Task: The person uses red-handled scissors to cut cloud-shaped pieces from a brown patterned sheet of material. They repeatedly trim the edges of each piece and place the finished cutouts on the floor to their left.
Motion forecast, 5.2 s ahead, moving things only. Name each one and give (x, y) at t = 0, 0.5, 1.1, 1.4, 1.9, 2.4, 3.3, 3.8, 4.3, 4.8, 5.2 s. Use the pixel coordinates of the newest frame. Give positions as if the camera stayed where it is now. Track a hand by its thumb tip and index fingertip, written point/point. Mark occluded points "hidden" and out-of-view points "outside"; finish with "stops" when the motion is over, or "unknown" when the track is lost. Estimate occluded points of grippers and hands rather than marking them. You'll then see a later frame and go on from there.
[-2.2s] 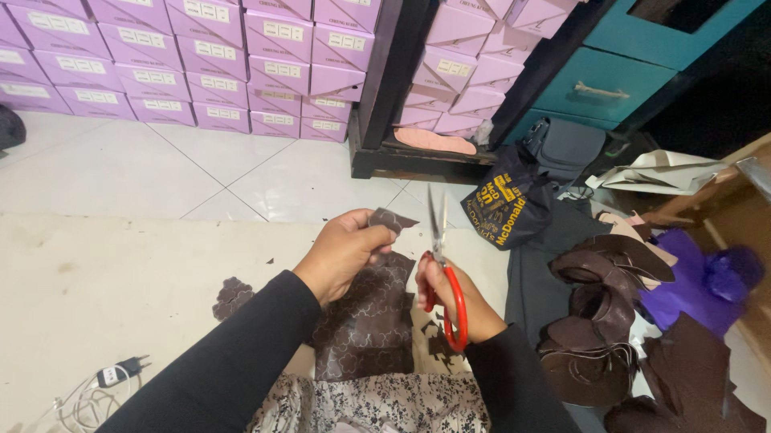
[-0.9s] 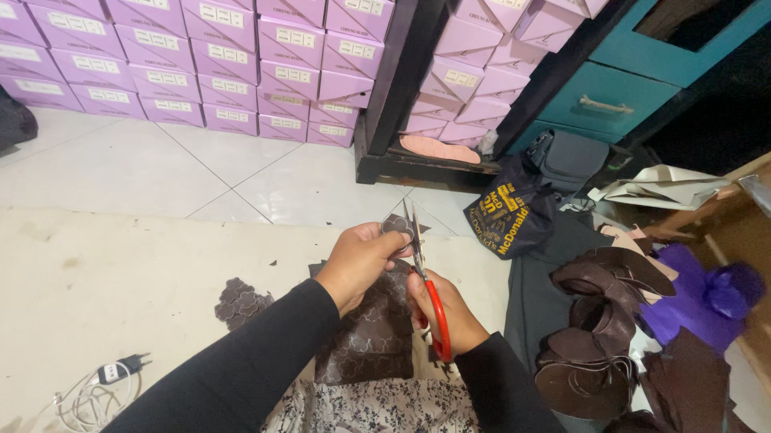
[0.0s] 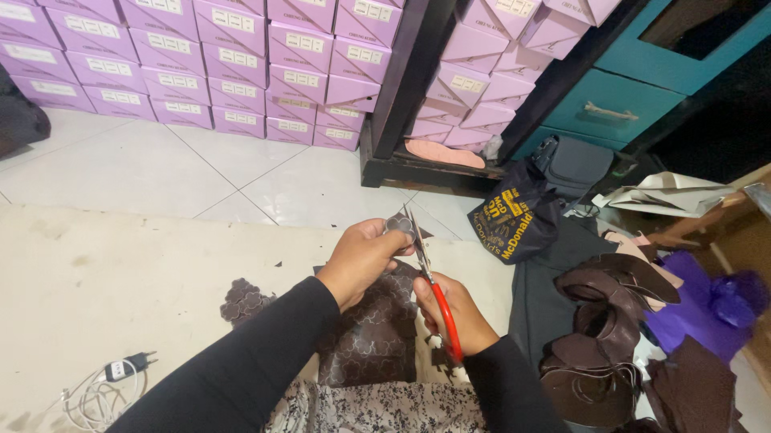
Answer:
right hand: (419, 280)/(424, 303) (412, 273)/(407, 297) (418, 274)/(413, 295) (416, 274)/(412, 295) (417, 276)/(413, 300) (419, 277)/(416, 298) (419, 288)/(417, 304) (420, 286)/(412, 302) (429, 283)/(419, 299) (427, 280)/(420, 297) (428, 276)/(426, 298)

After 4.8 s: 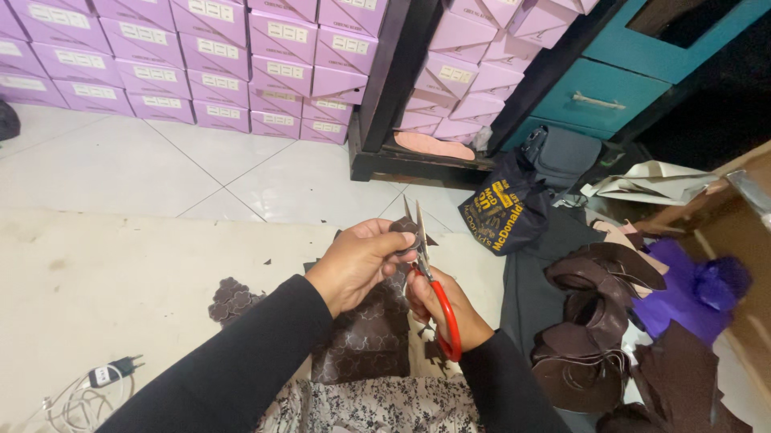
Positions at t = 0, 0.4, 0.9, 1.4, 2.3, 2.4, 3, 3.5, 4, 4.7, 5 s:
red-handled scissors: (429, 275) (430, 275) (424, 274) (426, 274) (443, 266) (435, 270) (419, 279) (422, 275) stops
right hand: (419, 275)/(413, 293) (419, 271)/(418, 294) (410, 272)/(407, 291) (412, 273)/(413, 294) (434, 262)/(424, 291) (427, 270)/(415, 294) (409, 279)/(400, 298) (413, 274)/(398, 291) stops

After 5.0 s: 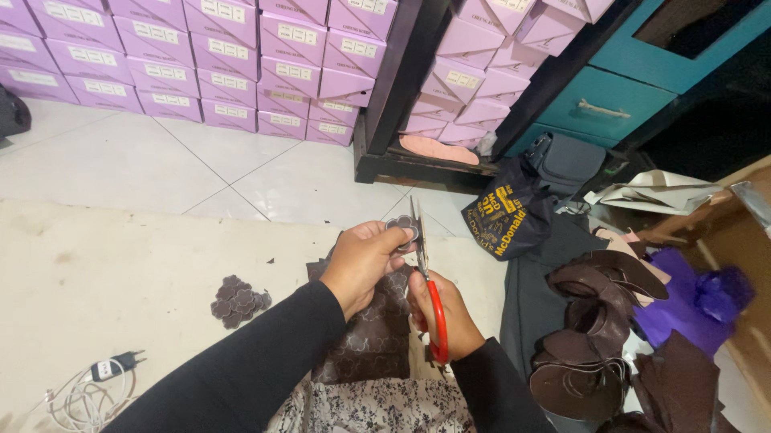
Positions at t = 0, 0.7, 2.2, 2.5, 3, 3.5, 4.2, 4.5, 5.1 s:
small brown cloud-shaped cutout: (402, 231) (392, 233) (394, 231) (390, 232) (387, 230) (390, 238) (395, 241) (396, 242) (400, 250)
left hand: (408, 231)/(404, 238) (398, 232)/(397, 239) (401, 236)/(397, 222) (396, 241)/(384, 220) (392, 238)/(377, 215) (395, 246)/(383, 223) (399, 242)/(394, 238) (400, 243)/(396, 236) (405, 249)/(403, 247)
right hand: (416, 273)/(414, 298) (411, 281)/(418, 306) (412, 282)/(411, 303) (409, 284)/(409, 305) (408, 284)/(414, 308) (408, 291)/(408, 308) (413, 285)/(409, 306) (412, 288)/(403, 301) (416, 296)/(410, 306)

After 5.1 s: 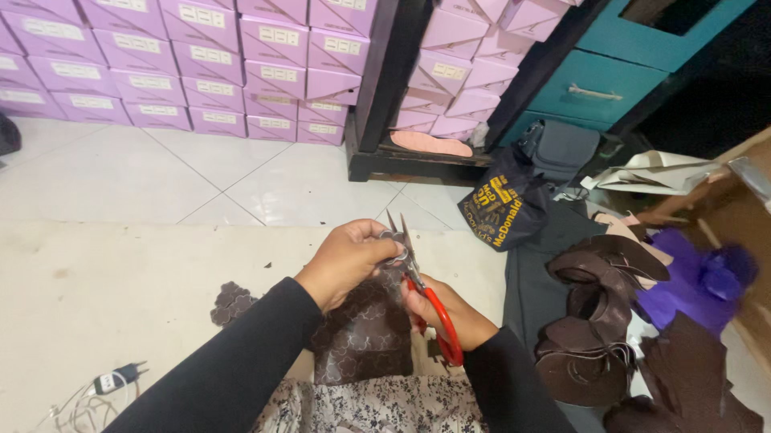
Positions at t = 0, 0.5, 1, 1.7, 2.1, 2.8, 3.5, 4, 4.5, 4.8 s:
left hand: (398, 245)/(396, 244) (399, 249)/(382, 228) (396, 242)/(378, 224) (404, 246)/(397, 241) (409, 246)/(407, 246) (412, 245)/(406, 246) (399, 234)/(401, 239) (395, 237)/(401, 244) (391, 235)/(395, 242) (393, 242)/(396, 249)
right hand: (410, 292)/(406, 302) (410, 292)/(411, 303) (410, 284)/(416, 300) (417, 282)/(410, 296) (416, 277)/(406, 292) (410, 273)/(398, 283) (408, 275)/(411, 299) (409, 282)/(409, 302) (407, 280)/(414, 306) (417, 271)/(415, 296)

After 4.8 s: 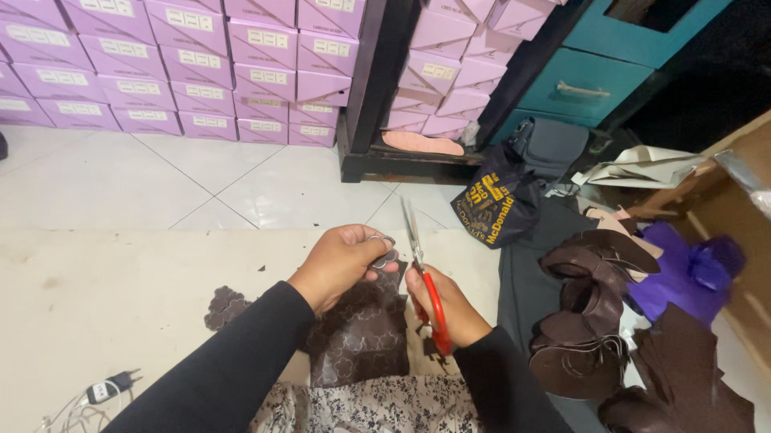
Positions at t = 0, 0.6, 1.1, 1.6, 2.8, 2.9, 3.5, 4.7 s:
red-handled scissors: (423, 269) (405, 281) (400, 281) (403, 274) (489, 239) (496, 239) (483, 242) (495, 272)
left hand: (386, 241)/(389, 248) (380, 237)/(383, 247) (379, 236)/(381, 246) (376, 232)/(382, 241) (312, 300)/(302, 290) (328, 323)/(320, 310) (328, 329)/(325, 318) (355, 318)/(347, 309)
right hand: (411, 270)/(410, 294) (395, 283)/(401, 307) (390, 279)/(393, 305) (394, 272)/(398, 302) (480, 231)/(464, 261) (487, 230)/(470, 260) (469, 242)/(462, 272) (480, 274)/(481, 301)

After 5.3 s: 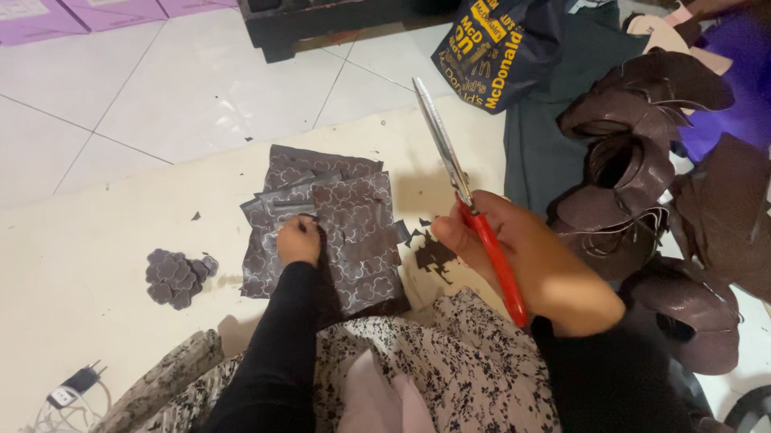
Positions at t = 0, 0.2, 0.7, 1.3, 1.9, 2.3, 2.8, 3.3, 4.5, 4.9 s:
red-handled scissors: (467, 207) (454, 200) (378, 171) (400, 181) (365, 218) (356, 219) (372, 216) (368, 220) (373, 229) (379, 239)
brown patterned strip: (316, 221) (327, 210) (348, 218) (308, 222) (272, 232) (295, 245) (310, 254) (303, 260) (284, 255) (273, 257)
left hand: (313, 215)/(311, 214) (292, 212)/(288, 212) (316, 165)/(320, 159) (320, 170)/(329, 172) (275, 168)/(284, 160) (298, 174)/(305, 181) (304, 179)/(314, 187) (294, 180)/(309, 189) (293, 179)/(296, 188) (290, 187)/(290, 197)
right hand: (439, 224)/(460, 250) (421, 216)/(438, 239) (345, 204)/(360, 188) (353, 205)/(371, 205) (331, 240)/(346, 248) (340, 230)/(342, 245) (354, 222)/(352, 237) (351, 229)/(349, 244) (351, 238)/(374, 262) (356, 251)/(380, 269)

